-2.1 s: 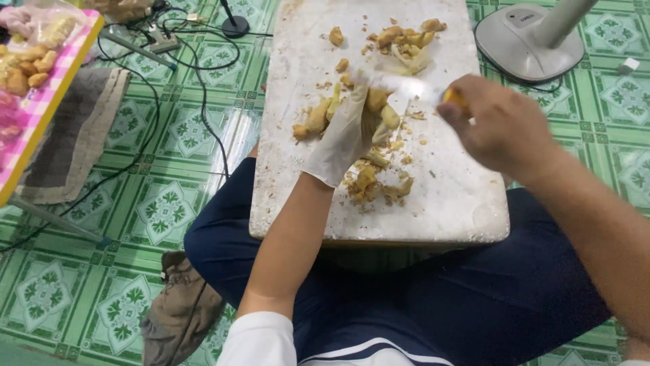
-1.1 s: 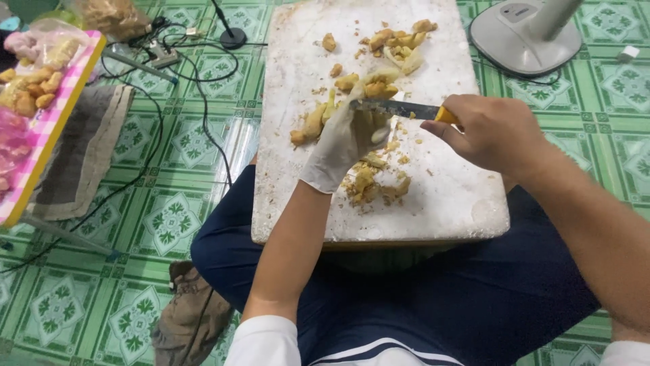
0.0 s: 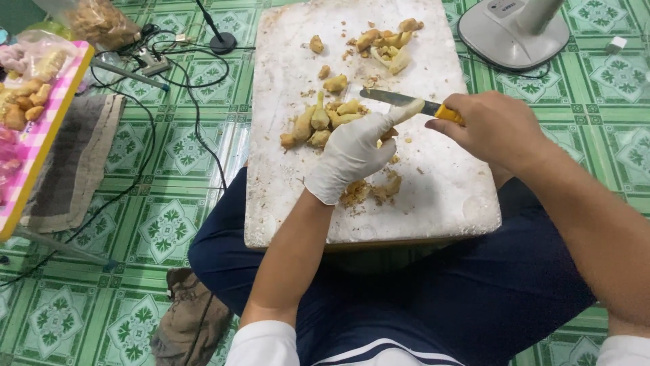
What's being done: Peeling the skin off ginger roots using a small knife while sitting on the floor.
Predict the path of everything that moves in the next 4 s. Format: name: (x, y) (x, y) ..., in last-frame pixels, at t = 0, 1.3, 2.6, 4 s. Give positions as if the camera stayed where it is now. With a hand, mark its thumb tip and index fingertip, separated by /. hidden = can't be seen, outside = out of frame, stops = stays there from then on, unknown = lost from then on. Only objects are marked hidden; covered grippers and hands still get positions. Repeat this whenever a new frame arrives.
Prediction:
yellow-handled knife: (425, 107) (422, 76) (409, 99) (307, 237)
knobby ginger piece: (387, 133) (352, 100) (365, 115) (347, 104)
left hand: (384, 141)/(416, 104) (364, 111)/(347, 51) (386, 128)/(350, 59) (373, 96)/(330, 61)
right hand: (429, 123)/(455, 116) (440, 95)/(454, 75) (436, 108)/(432, 101) (338, 222)/(330, 209)

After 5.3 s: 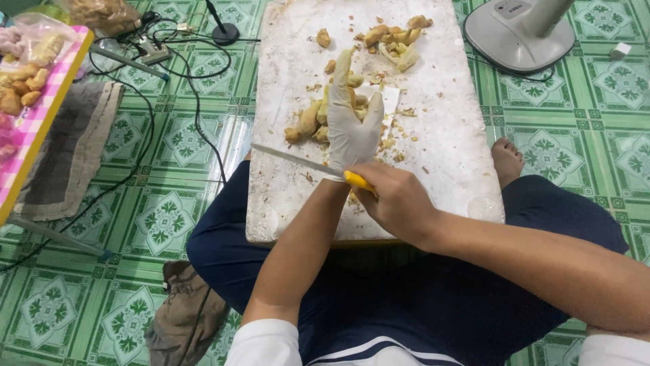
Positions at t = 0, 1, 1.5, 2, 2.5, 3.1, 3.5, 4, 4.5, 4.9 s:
yellow-handled knife: (325, 170) (318, 184) (311, 207) (330, 169) (326, 194) (309, 250) (304, 283) (312, 229) (320, 197) (334, 184)
knobby ginger piece: (354, 100) (351, 99) hidden hidden hidden hidden hidden hidden (430, 117) (417, 115)
left hand: (378, 101)/(346, 53) (381, 99)/(342, 48) (402, 100)/(374, 68) (386, 106)/(373, 58) (391, 110)/(378, 72) (400, 112)/(379, 63) (415, 111)/(379, 79) (399, 108)/(376, 56) (392, 115)/(383, 73) (404, 111)/(379, 59)
right hand: (353, 188)/(347, 167) (353, 208)/(340, 188) (349, 216)/(340, 206) (356, 191)/(359, 150) (368, 187)/(361, 163) (345, 212)/(346, 205) (342, 232)/(333, 224) (354, 194)/(356, 195) (361, 199)/(352, 175) (368, 178)/(365, 166)

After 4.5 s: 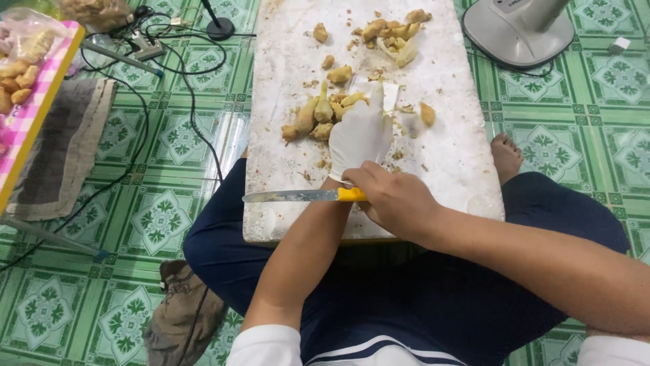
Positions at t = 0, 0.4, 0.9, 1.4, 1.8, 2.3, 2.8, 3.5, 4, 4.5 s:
yellow-handled knife: (317, 195) (331, 182) (338, 152) (337, 171) (336, 166) (336, 166) (333, 181) (317, 225) stops
knobby ginger piece: (427, 114) (413, 112) stops
left hand: (389, 113)/(379, 70) (401, 109)/(376, 56) (364, 106)/(377, 57) (377, 98)/(385, 59) (370, 110)/(385, 59) (367, 105)/(390, 60) (395, 115)/(393, 67) (396, 116)/(404, 75) (403, 121)/(410, 79) (404, 122)/(387, 126)
right hand: (358, 197)/(349, 173) (365, 176)/(362, 164) (377, 148)/(372, 130) (380, 141)/(373, 133) (379, 142)/(371, 128) (374, 141)/(379, 140) (377, 152)/(374, 146) (348, 195)/(352, 185) (346, 201)/(351, 186) (348, 201)/(351, 186)

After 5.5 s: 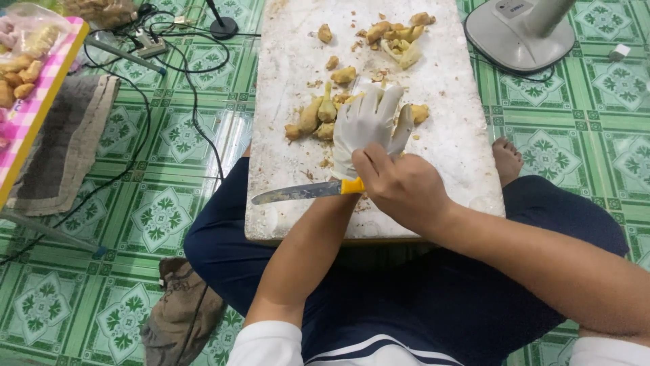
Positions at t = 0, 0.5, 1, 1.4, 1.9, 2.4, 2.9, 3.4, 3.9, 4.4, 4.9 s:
yellow-handled knife: (321, 189) (315, 213) (310, 248) (308, 305) (303, 233) (327, 179) (321, 211) (304, 254) (300, 290) (301, 306) (299, 293)
left hand: (405, 107)/(401, 93) (403, 103)/(397, 86) (399, 106)/(394, 86) (393, 93)/(381, 74) (428, 90)/(428, 82) (364, 58)/(384, 41) (348, 58)/(364, 29) (332, 56)/(341, 29) (318, 56)/(332, 25) (324, 50)/(344, 27) (333, 55)/(352, 26)
right hand: (372, 160)/(365, 156) (367, 184)/(362, 189) (344, 206)/(348, 204) (326, 251)/(336, 248) (338, 198)/(331, 187) (355, 163)/(362, 157) (352, 179)/(353, 172) (339, 225)/(338, 217) (335, 254)/(334, 245) (340, 266)/(330, 257) (336, 258)/(329, 249)

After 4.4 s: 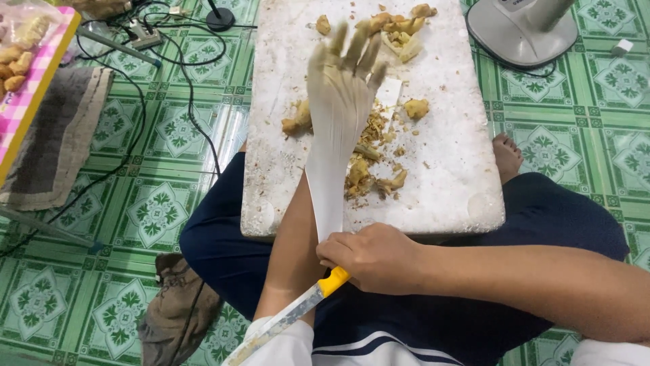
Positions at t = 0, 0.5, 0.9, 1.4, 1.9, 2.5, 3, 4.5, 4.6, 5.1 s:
yellow-handled knife: (299, 307) (297, 294) (294, 251) (300, 232) (306, 221) (471, 38) (482, 78) (472, 27) (448, 43) (399, 87)
knobby ginger piece: (415, 108) (415, 108) (415, 108) (415, 108) (415, 108) (415, 108) (415, 108) (374, 72) (373, 67) (363, 57)
left hand: (322, 46)/(342, 22) (331, 51)/(351, 22) (349, 48)/(375, 47) (381, 65)/(374, 90) (372, 62)/(381, 77) (347, 49)/(351, 65) (398, 82)/(399, 88) (358, 54)/(382, 41) (334, 45)/(376, 32) (354, 70)/(357, 16)
right hand: (338, 267)/(328, 257) (334, 258)/(327, 249) (339, 236)/(328, 224) (340, 216)/(333, 204) (345, 211)/(333, 196) (490, 66)/(503, 46) (504, 90)/(527, 76) (494, 45)/(509, 25) (479, 62)/(483, 42) (427, 99)/(422, 91)

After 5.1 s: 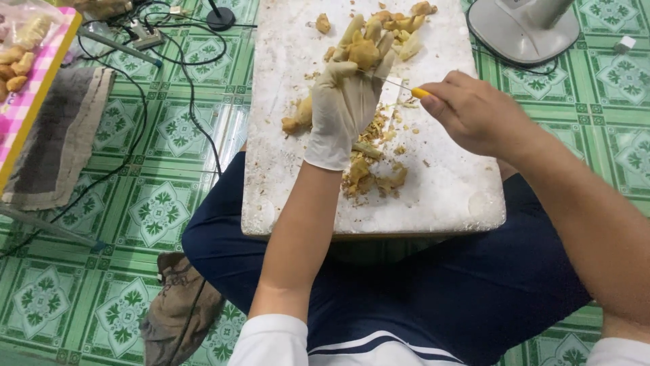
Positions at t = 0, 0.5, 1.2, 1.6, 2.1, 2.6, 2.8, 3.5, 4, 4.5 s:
yellow-handled knife: (400, 85) (401, 85) (404, 84) (404, 84) (399, 86) (401, 86) (401, 86) (399, 85) (462, 35) (468, 29)
knobby ginger piece: (365, 55) (366, 55) (374, 53) (374, 55) (378, 57) (378, 59) (378, 58) (378, 59) (356, 64) (350, 68)
left hand: (355, 68)/(358, 14) (365, 91)/(359, 19) (381, 68)/(378, 24) (375, 64)/(390, 42) (367, 58)/(392, 35) (378, 75)/(394, 62) (378, 67)/(395, 49) (381, 75)/(392, 54) (383, 71)/(367, 52) (377, 66)/(365, 61)
right hand: (428, 98)/(423, 90) (425, 105)/(432, 91) (432, 103)/(436, 96) (431, 105)/(438, 98) (428, 107)/(434, 100) (428, 108)/(435, 100) (428, 108)/(434, 99) (425, 109)/(434, 102) (467, 61)/(473, 55) (472, 57)/(482, 49)

